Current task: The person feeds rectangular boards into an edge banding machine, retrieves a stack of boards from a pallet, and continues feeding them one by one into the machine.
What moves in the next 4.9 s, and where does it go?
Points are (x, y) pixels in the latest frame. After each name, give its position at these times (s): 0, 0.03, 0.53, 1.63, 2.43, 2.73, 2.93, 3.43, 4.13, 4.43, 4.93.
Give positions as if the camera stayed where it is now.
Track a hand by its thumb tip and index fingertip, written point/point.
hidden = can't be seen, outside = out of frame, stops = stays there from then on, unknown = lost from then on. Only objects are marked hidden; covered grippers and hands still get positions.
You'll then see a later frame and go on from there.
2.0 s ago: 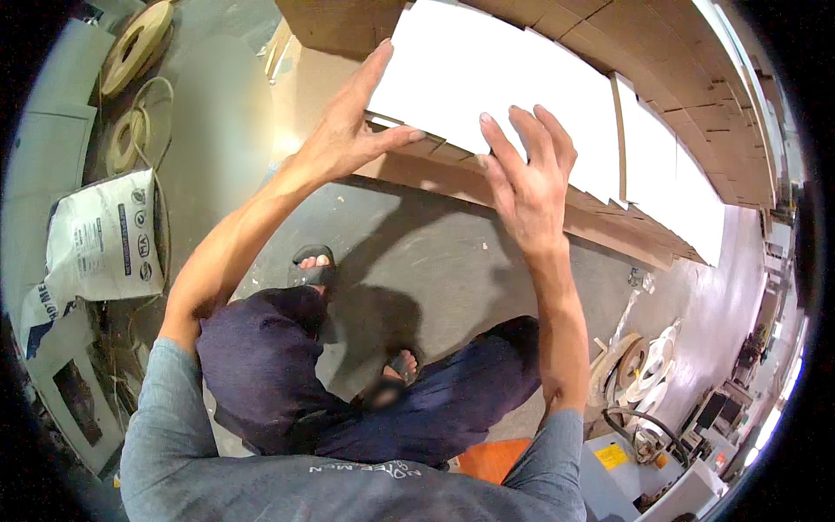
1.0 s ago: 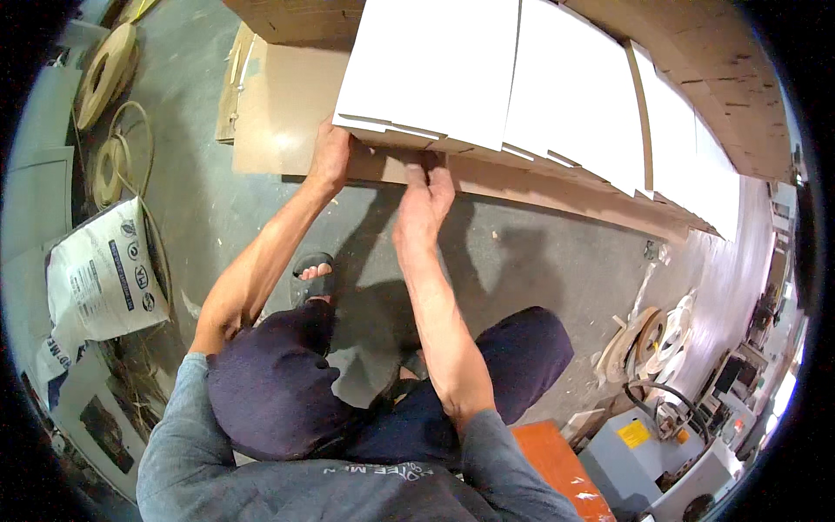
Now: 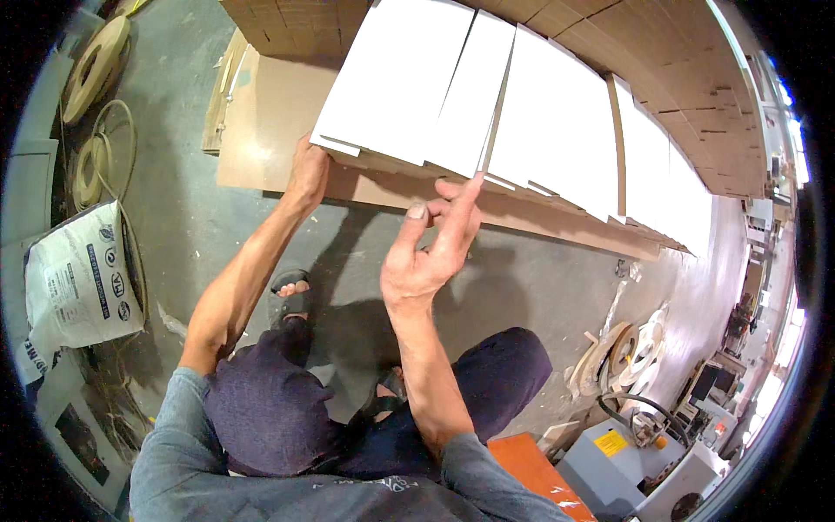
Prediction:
stack of white boards: (411, 89) (412, 90) (417, 93) (400, 94) (381, 160) (373, 171) (390, 165) (377, 190) (360, 230) (328, 292) outside
left hand: (330, 130)/(342, 125) (329, 131)/(341, 125) (325, 125)/(324, 114) (332, 120)/(325, 113) (314, 187)/(318, 181) (307, 199)/(313, 192) (313, 195)/(317, 196) (316, 180)/(336, 190) (291, 226)/(307, 228) (255, 273)/(273, 273) (191, 451)/(224, 419)
right hand: (426, 209)/(488, 180) (422, 208)/(482, 177) (431, 222)/(474, 191) (394, 198)/(420, 175) (420, 214)/(409, 209) (414, 212)/(396, 203) (417, 202)/(397, 192) (421, 214)/(401, 209) (461, 365)/(434, 354) (467, 421)/(435, 408) outside/(451, 520)

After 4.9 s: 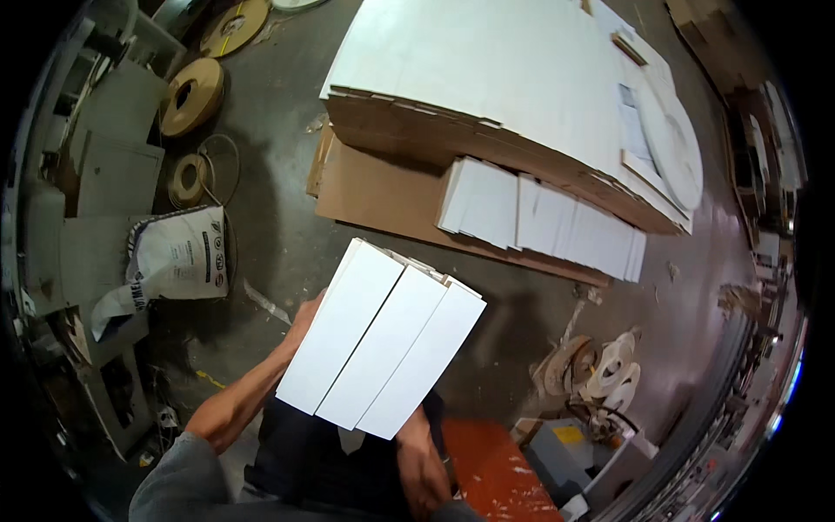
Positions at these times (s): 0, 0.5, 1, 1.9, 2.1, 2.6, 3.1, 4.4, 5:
stack of white boards: (380, 339) (440, 433) (509, 521) outside outside outside outside outside outside
left hand: (321, 310)/(329, 308) (399, 366)/(397, 351) (502, 482)/(496, 460) outside/(554, 513) outside/(558, 514) outside/(557, 518) (541, 517)/(545, 515) (541, 484)/(538, 476) (539, 508)/(533, 503)
right hand: (445, 400)/(418, 389) (491, 436)/(456, 402) (492, 519)/(493, 497) (487, 517)/(501, 504) (492, 514)/(507, 501) (493, 501)/(507, 491) (498, 518)/(510, 510) (513, 497)/(496, 504) (507, 518)/outside

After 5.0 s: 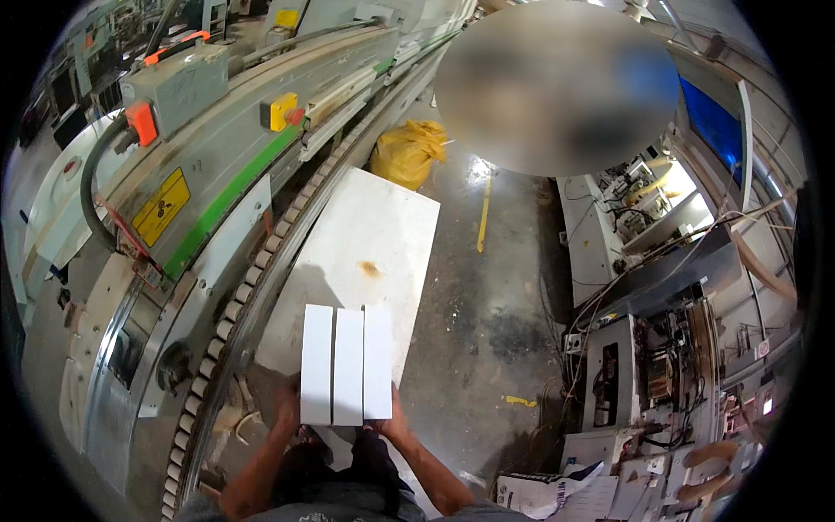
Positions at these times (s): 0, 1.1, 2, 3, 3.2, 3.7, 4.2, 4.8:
stack of white boards: (346, 365) (358, 273) stops
narrow white board: hidden (336, 276) (204, 404) (106, 368) (108, 364) (128, 315) (143, 281) hidden
left hand: (310, 385)/(311, 377) (328, 275)/(300, 286) (237, 429)/(192, 408) (115, 402)/(104, 391) (112, 402)/(104, 394) (125, 350)/(121, 345) (152, 290)/(140, 288) (237, 445)/(237, 442)
right hand: (360, 412)/(362, 387) (381, 314)/(374, 293) (413, 381)/(407, 369) (120, 393)/(122, 367) (115, 386)/(118, 379) (134, 330)/(136, 333) (202, 395)/(195, 384) (258, 442)/(258, 442)

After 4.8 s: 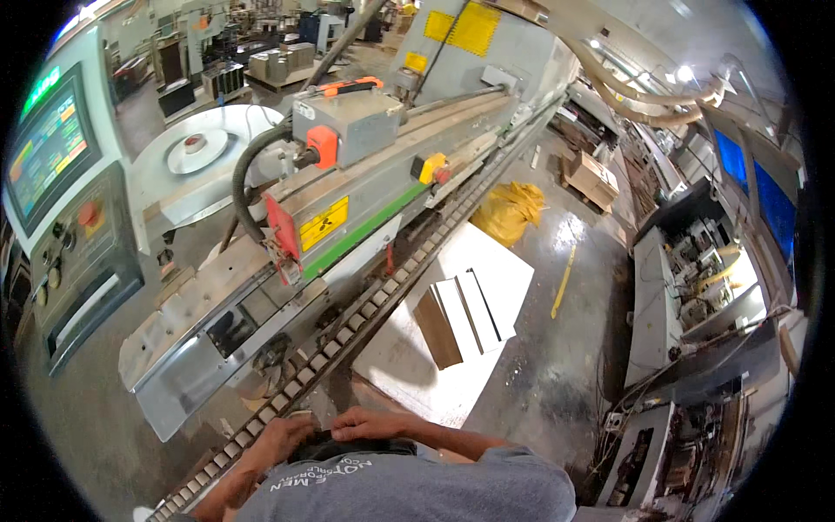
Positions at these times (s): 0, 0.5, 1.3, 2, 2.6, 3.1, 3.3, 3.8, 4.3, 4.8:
narrow white board: (458, 318) (458, 318) (458, 318) (458, 318) (458, 318) (429, 347) (371, 373) (215, 350) (198, 338) (200, 334)
left hand: (313, 435)/(312, 432) (321, 452)/(313, 445) (310, 456)/(307, 453) (321, 448)/(325, 435) (457, 341)/(450, 352) (409, 373)/(402, 378) (353, 397)/(345, 393) (211, 386)/(198, 363) (189, 368)/(182, 355) (188, 365)/(181, 354)
right hand: (338, 437)/(335, 436) (353, 440)/(351, 439) (341, 443)/(341, 437) (344, 443)/(337, 434) (453, 368)/(459, 350) (433, 363)/(436, 352) (373, 367)/(368, 363) (228, 367)/(229, 353) (205, 359)/(209, 344) (206, 355)/(208, 349)

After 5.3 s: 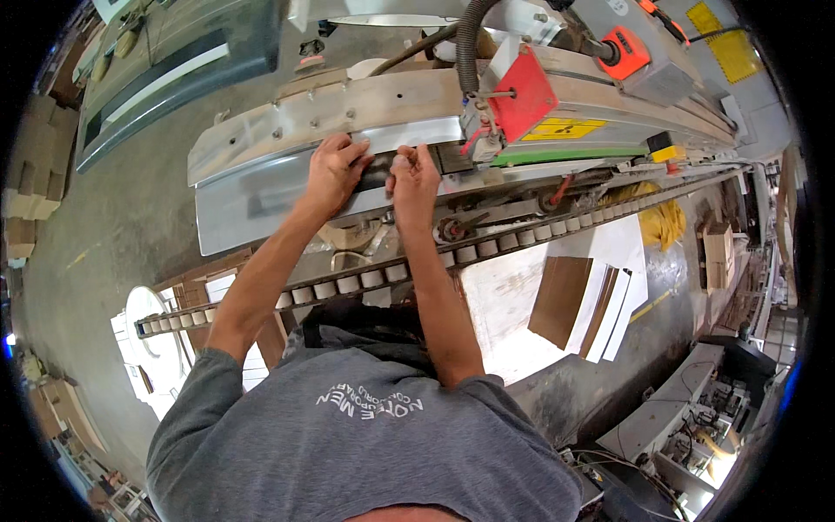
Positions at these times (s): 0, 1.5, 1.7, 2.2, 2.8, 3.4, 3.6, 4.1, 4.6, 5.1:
narrow white board: hidden (661, 339) (491, 252) (327, 164) (324, 151) (362, 142) (393, 137) (439, 133) hidden hidden
narrow white board: hidden hidden hidden hidden hidden hidden hidden hidden (615, 307) (463, 246)
left hand: (368, 157)/(366, 144) (440, 276)/(449, 246) (440, 299)/(453, 247) (289, 196)/(288, 163) (279, 182)/(277, 168) (315, 168)/(314, 158) (344, 161)/(343, 150) (416, 146)/(418, 139) (424, 179)/(431, 169) (415, 260)/(434, 218)
right hand: (402, 152)/(398, 152) (650, 333)/(655, 325) (495, 261)/(496, 250) (314, 198)/(336, 177) (304, 182)/(314, 170) (341, 169)/(345, 164) (374, 161)/(374, 157) (431, 182)/(441, 160) (601, 314)/(627, 314) (493, 277)/(501, 244)

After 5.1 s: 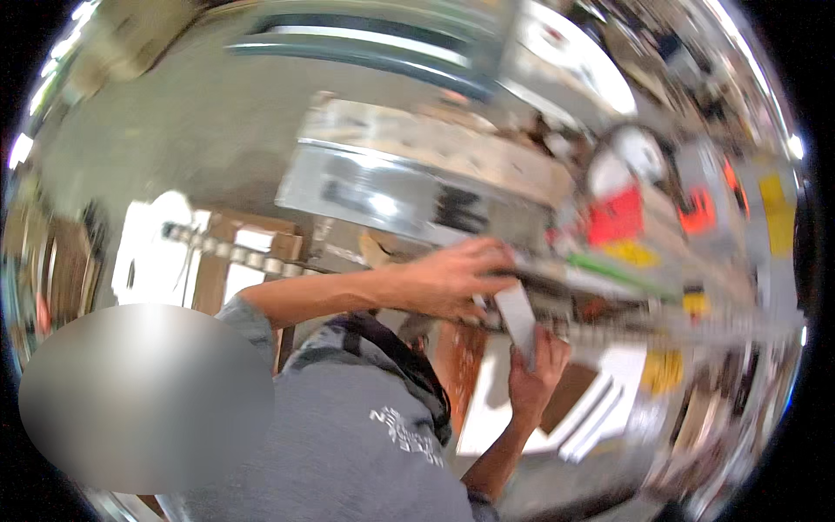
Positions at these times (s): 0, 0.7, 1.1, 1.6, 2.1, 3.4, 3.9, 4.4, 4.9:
narrow white board: (517, 317) (450, 190) (449, 193) (446, 187) (490, 199) hidden hidden hidden hidden
narrow white board: hidden hidden hidden hidden hidden (590, 408) (475, 284) (427, 184) (424, 180)
left hand: (476, 310)/(512, 283) (431, 194)/(424, 187) (413, 199)/(414, 184) (402, 191)/(404, 175) (447, 200)/(448, 187) (505, 220)/(511, 212) (442, 275)/(476, 266) (393, 191)/(402, 175) (375, 182)/(381, 165)
right hand: (523, 354)/(544, 329) (440, 226)/(448, 213) (441, 225)/(449, 212) (438, 204)/(441, 203) (483, 213)/(482, 218) (568, 417)/(595, 418) (474, 308)/(494, 284) (407, 215)/(437, 205) (404, 198)/(430, 194)

